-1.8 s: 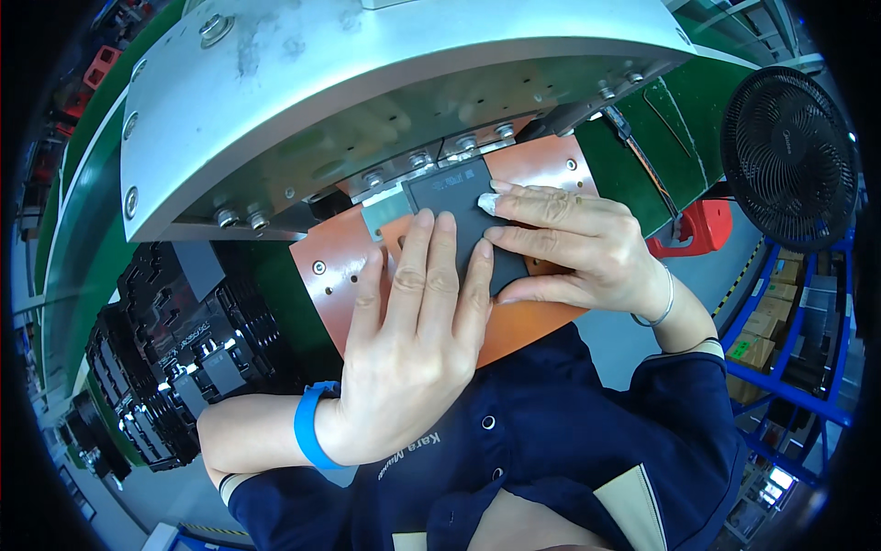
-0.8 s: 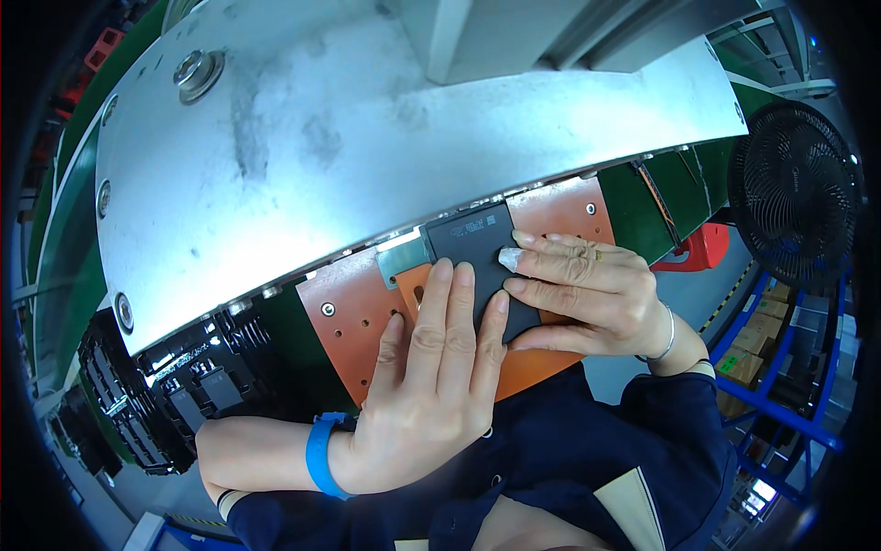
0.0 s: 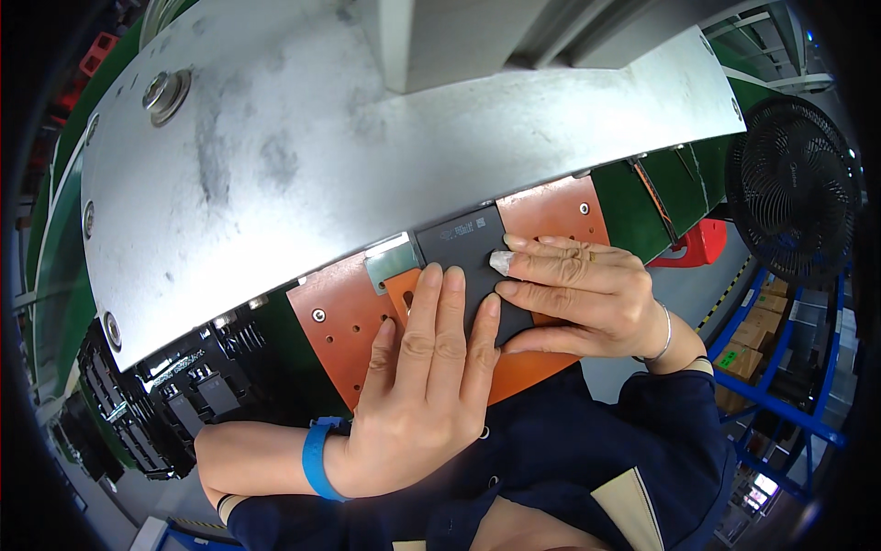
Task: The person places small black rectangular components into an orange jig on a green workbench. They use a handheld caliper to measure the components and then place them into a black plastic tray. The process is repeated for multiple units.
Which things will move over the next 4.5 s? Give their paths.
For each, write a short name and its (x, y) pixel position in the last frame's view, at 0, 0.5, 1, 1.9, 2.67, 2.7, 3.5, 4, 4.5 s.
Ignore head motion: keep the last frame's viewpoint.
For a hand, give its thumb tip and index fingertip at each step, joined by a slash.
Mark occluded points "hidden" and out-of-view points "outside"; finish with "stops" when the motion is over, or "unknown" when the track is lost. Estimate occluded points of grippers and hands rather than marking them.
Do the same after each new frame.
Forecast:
black rectangular battery cell: (474, 278) (474, 278) (471, 273) (581, 293) (422, 309) (418, 308) (396, 300) stops
digital caliper: (651, 196) (651, 196) (651, 196) (651, 196) (621, 145) (622, 146) (591, 256) (583, 246) (586, 258)
left hand: (467, 350)/(478, 299) (463, 348)/(478, 298) (464, 343)/(475, 295) (497, 383)/(509, 400) (470, 310)/(468, 272) (466, 309)/(466, 271) (434, 306)/(435, 261) stops
right hand: (519, 350)/(509, 283) (519, 349)/(509, 284) (515, 338)/(505, 284) (611, 309)/(613, 256) (631, 173)/(639, 161) (634, 174)/(641, 161) (604, 298)/(648, 250) (598, 294)/(640, 241) (597, 301)/(645, 254)

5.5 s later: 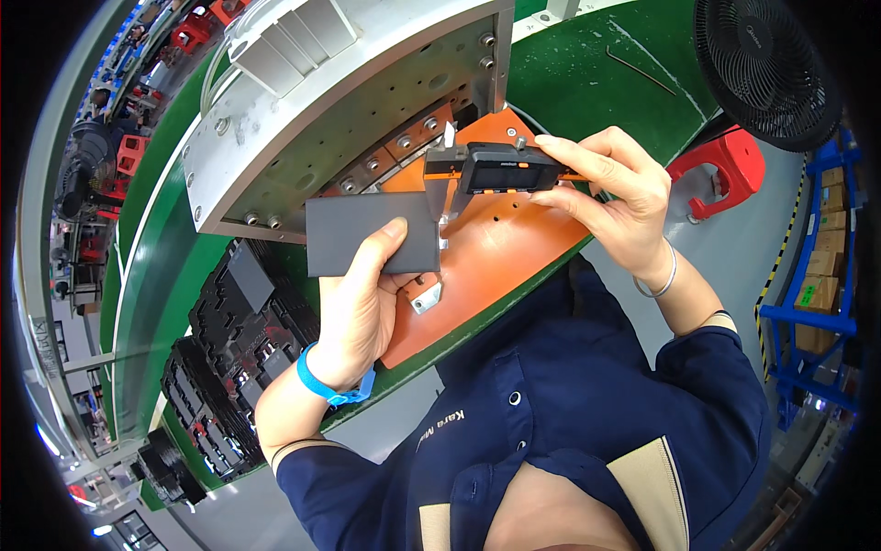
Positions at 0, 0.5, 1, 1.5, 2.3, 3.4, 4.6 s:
black rectangular battery cell: (372, 234) (373, 233) (374, 232) (372, 232) (333, 235) (221, 331) (219, 337)
digital caliper: (523, 169) (527, 188) (525, 189) (522, 191) (652, 90) (570, 111) (570, 111)
black rectangular battery cell: (251, 277) (251, 277) (251, 277) (251, 277) (251, 277) (251, 277) (474, 242)
left hand: (392, 223)/(402, 206) (389, 220)/(397, 207) (390, 221)/(398, 207) (388, 220)/(393, 207) (337, 262)/(331, 243) (229, 343)/(207, 325) (313, 335)/(299, 310)

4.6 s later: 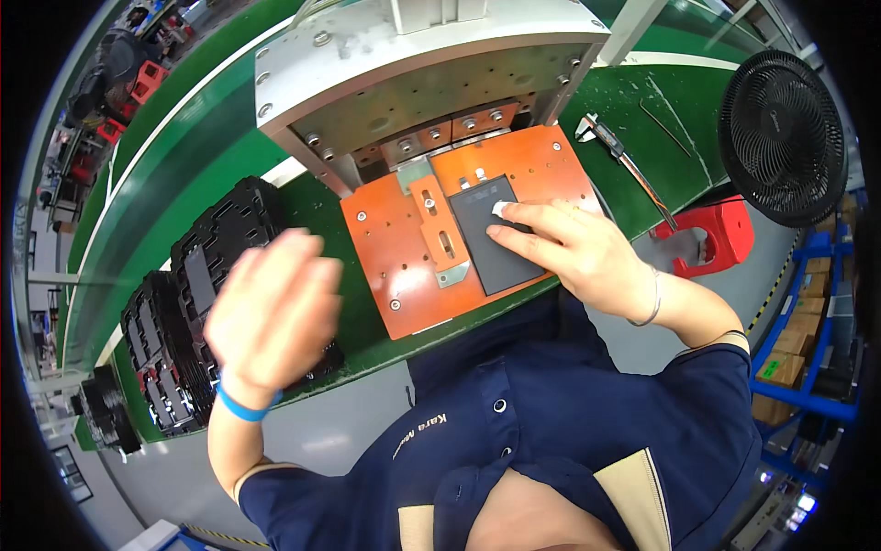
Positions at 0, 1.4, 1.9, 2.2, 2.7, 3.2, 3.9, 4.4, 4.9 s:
black rectangular battery cell: (498, 236) (492, 239) (490, 238) (482, 224) (472, 201) (476, 207) (474, 207) (472, 195) (486, 197)
left hand: (320, 290)/(320, 256) (483, 364)/(507, 282) (484, 367)/(503, 283) (487, 370)/(495, 263) (483, 340)/(483, 243) (485, 344)/(482, 257) (483, 338)/(481, 257) (479, 328)/(481, 245) (474, 319)/(482, 273)
right hand: (542, 248)/(504, 230) (500, 199)/(476, 175) (514, 217)/(497, 186) (518, 283)/(508, 235) (503, 257)/(498, 216) (507, 262)/(500, 216) (507, 261)/(499, 215) (530, 234)/(498, 165) (516, 193)/(508, 146)

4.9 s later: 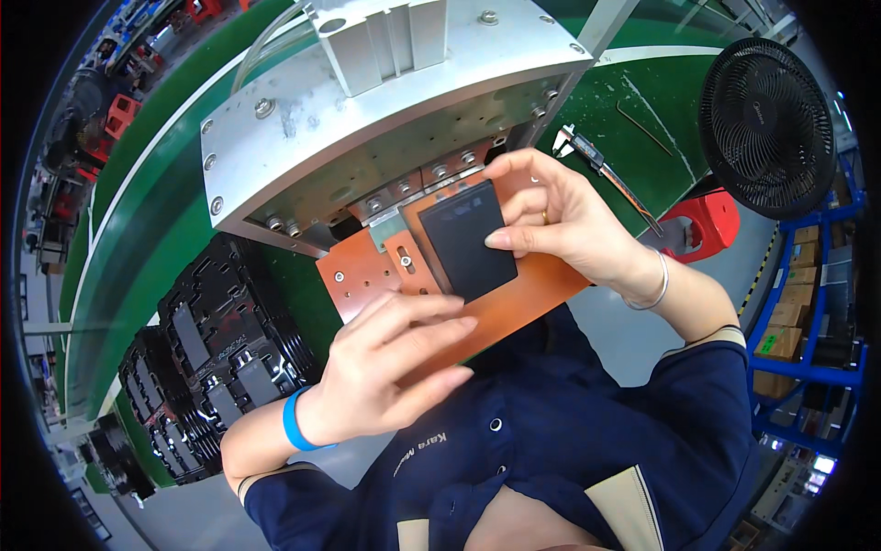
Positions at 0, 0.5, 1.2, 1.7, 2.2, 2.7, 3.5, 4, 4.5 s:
digital caliper: (600, 165) (600, 165) (614, 154) (527, 224) (523, 225) (531, 244) (527, 250) (625, 137) (591, 149)
black rectangular battery cell: (467, 242) (463, 324) (378, 283) (379, 285) (376, 285) (378, 283) (378, 278) (212, 346) (217, 307)
left hand: (464, 373)/(468, 325) (446, 322)/(467, 331) (395, 269)/(414, 251) (396, 273)/(409, 253) (394, 273)/(402, 250) (389, 268)/(399, 249) (394, 267)/(395, 242) (215, 325)/(208, 335) (204, 328)/(207, 300)
right hand: (497, 238)/(485, 185) (553, 243)/(541, 234) (626, 189)/(632, 151) (542, 249)/(547, 200) (536, 250)/(544, 202) (543, 263)/(553, 217) (537, 265)/(546, 222) (625, 163)/(635, 130) (593, 158)/(601, 139)

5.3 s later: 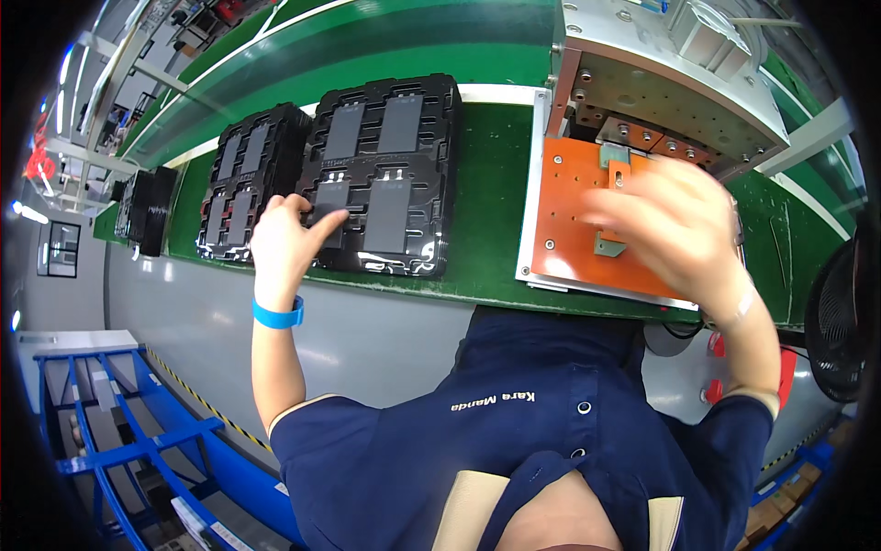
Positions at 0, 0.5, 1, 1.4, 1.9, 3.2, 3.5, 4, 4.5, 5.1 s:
black rectangular battery cell: (387, 216) (387, 221) (409, 219) (663, 224) (648, 240) (641, 242) (643, 240) (641, 204) (639, 211) (635, 217)
black rectangular battery cell: (330, 214) (332, 208) (327, 198) (430, 117) stops
left hand: (340, 216)/(304, 212) (339, 217)/(307, 203) (331, 189)/(328, 199) (425, 108)/(404, 129) (586, 307)/(632, 243) (590, 334)/(631, 276) (587, 339)/(628, 274) (591, 328)/(631, 247) (590, 326)/(631, 254) (594, 313)/(622, 262)
right hand: (617, 215)/(610, 204) (386, 212)/(384, 207) (440, 216)/(426, 206) (689, 228)/(675, 197) (660, 213)/(658, 195) (653, 221)/(640, 197) (659, 238)/(664, 202) (640, 262)/(653, 228) stops

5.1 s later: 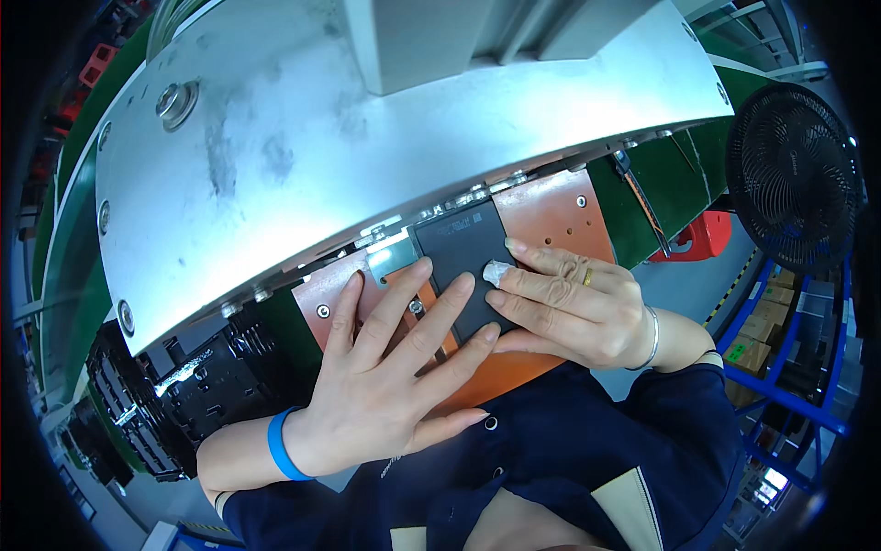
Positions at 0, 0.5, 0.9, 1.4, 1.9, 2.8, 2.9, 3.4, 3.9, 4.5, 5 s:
digital caliper: (632, 182) (632, 182) (632, 182) (632, 182) (632, 182) (630, 231) (589, 279) (560, 282) (562, 285) (545, 304) (576, 286)
black rectangular battery cell: (472, 271) (470, 269) (474, 264) (507, 293) (424, 388) (356, 337) (354, 336) (350, 337) (352, 340) (347, 333) (341, 330)
left hand: (475, 415)/(480, 343) (469, 408)/(477, 337) (470, 406)/(480, 329) (453, 404)/(470, 393) (423, 395)/(445, 382) (371, 337)/(404, 291) (370, 337)/(404, 291) (365, 336)/(395, 290) (370, 339)/(398, 293) (359, 331)/(377, 286) (336, 323)/(374, 280)
right hand: (506, 334)/(506, 292) (503, 335)/(503, 293) (566, 313)/(529, 217) (543, 303)/(553, 222) (602, 250)/(622, 205) (623, 264)/(658, 213) (589, 293)/(627, 246) (560, 302)/(592, 252) (559, 302)/(599, 256) (548, 322)/(586, 271) (584, 300)/(627, 258)

